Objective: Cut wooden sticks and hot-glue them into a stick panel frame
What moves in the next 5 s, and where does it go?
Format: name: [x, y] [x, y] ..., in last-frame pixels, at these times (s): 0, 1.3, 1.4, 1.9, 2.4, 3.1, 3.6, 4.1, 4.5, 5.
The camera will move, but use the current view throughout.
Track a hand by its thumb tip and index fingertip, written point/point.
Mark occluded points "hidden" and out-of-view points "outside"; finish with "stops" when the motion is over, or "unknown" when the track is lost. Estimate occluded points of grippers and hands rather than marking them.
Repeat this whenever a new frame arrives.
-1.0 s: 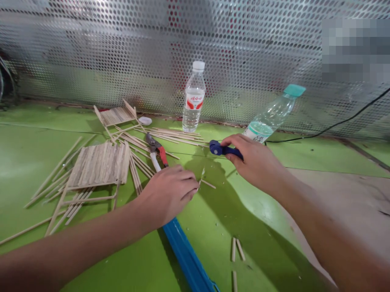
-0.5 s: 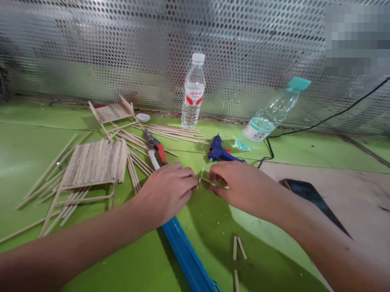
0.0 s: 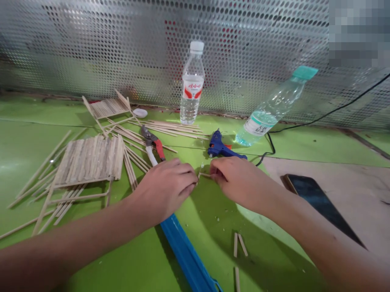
L-shaped pair of short glued sticks: [203, 174] [204, 167] [204, 167] [203, 167] [202, 169] [202, 170] [200, 169] stops
left hand: [194, 185]/[195, 186] [194, 185]/[195, 186] [194, 185]/[195, 186] [193, 185]/[193, 187] [192, 185]/[193, 186] [193, 185]/[195, 184] [199, 186]/[186, 185] [190, 176]/[185, 186] stops
right hand: [222, 175]/[218, 180] [216, 169]/[216, 174] [216, 169]/[216, 174] [215, 168]/[215, 173] [215, 173]/[213, 176] [214, 172]/[212, 177] [212, 173]/[208, 176] [210, 170]/[206, 172] [210, 171]/[207, 173] [212, 175]/[208, 175]

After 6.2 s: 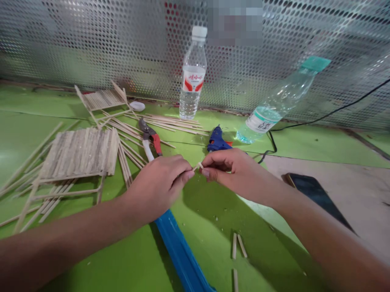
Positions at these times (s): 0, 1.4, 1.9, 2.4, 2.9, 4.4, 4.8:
L-shaped pair of short glued sticks: [199, 165] [200, 166] [200, 168] [199, 168] [208, 173] [200, 175] [201, 175]
left hand: [190, 172]/[187, 181] [189, 172]/[187, 181] [189, 174]/[186, 183] [191, 175]/[187, 184] [195, 173]/[186, 186] [190, 181]/[188, 187] [192, 181]/[187, 188]
right hand: [202, 171]/[203, 177] [203, 171]/[207, 175] [204, 176]/[208, 181] [203, 174]/[205, 178] [215, 178]/[215, 182] [210, 181]/[210, 187] [211, 170]/[213, 173]

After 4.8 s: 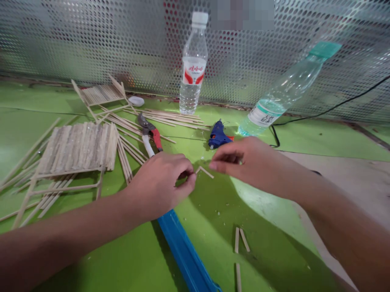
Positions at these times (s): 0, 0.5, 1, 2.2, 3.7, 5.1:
blue hot glue gun: [219, 136] [221, 138] [246, 116] [252, 114] [245, 119] [264, 109]
L-shaped pair of short glued sticks: [203, 170] [203, 168] [202, 160] [188, 142] [185, 144] [184, 138]
left hand: [193, 176]/[189, 183] [193, 176]/[189, 182] [193, 168]/[192, 176] [191, 150]/[188, 160] [188, 150]/[185, 161] [189, 150]/[185, 156]
right hand: [213, 164]/[215, 167] [226, 146]/[227, 135] [246, 122]/[241, 127] [270, 116]/[256, 138] [261, 128]/[259, 146] [287, 112]/[269, 137]

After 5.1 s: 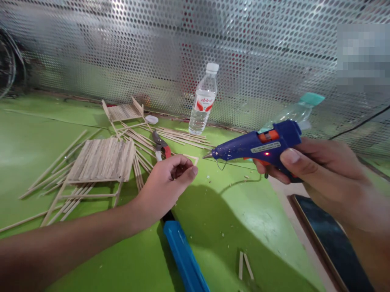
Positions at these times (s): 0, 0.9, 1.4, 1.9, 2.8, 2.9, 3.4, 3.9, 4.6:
blue hot glue gun: [263, 147] [253, 155] [254, 156] [254, 152] [237, 152] [234, 155] [237, 157] stops
L-shaped pair of short glued sticks: [194, 159] [194, 160] [195, 159] [194, 160] [200, 161] [199, 160] [201, 163] [203, 165] [205, 167]
left hand: [198, 170]/[194, 175] [199, 173]/[194, 177] [199, 172]/[194, 178] [200, 171]/[195, 177] [197, 167]/[195, 175] [197, 168]/[195, 175] [199, 169]/[197, 176] [201, 171]/[197, 181] [201, 173]/[199, 184]
right hand: [281, 151]/[268, 168] [263, 165]/[261, 177] [263, 165]/[264, 178] [263, 163]/[259, 173] [242, 158]/[240, 147] [240, 162]/[238, 150] [241, 161]/[238, 152] [212, 177]/[208, 166] [214, 171]/[210, 169]

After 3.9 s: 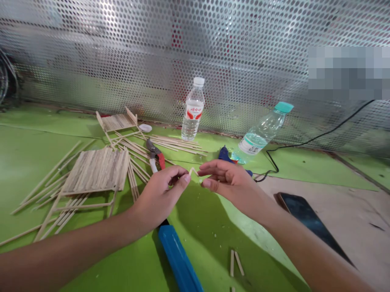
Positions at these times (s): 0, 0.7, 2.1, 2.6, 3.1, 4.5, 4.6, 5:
L-shaped pair of short glued sticks: [193, 170] [196, 172] [213, 197] [213, 198] [213, 197] [200, 178] stops
left hand: [191, 176]/[189, 186] [192, 178]/[190, 188] [189, 180]/[188, 189] [192, 186]/[192, 192] [191, 193]/[193, 198] [196, 186]/[195, 194] [196, 186]/[191, 197] [194, 186]/[188, 197]
right hand: [202, 181]/[198, 171] [203, 175]/[200, 173] [223, 191]/[220, 195] [224, 195]/[226, 198] [224, 196]/[226, 199] [209, 179]/[212, 183] [207, 179]/[211, 183] [205, 182]/[204, 177]

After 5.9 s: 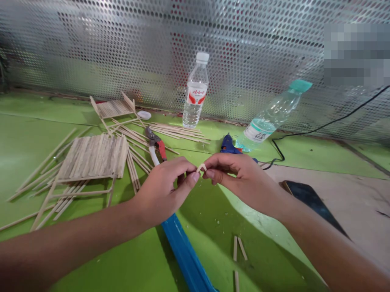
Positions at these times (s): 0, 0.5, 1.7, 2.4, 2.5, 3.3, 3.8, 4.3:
left hand: [197, 174]/[195, 183] [196, 172]/[194, 181] [194, 175]/[190, 182] [193, 174]/[191, 181] [193, 174]/[191, 182] [191, 177]/[189, 186] [189, 176]/[189, 184] [198, 168]/[196, 177]
right hand: [207, 171]/[201, 173] [207, 171]/[204, 175] [209, 170]/[206, 173] [209, 171]/[206, 174] [209, 171]/[206, 175] [208, 175]/[205, 182] [209, 175]/[204, 181] [221, 167]/[217, 176]

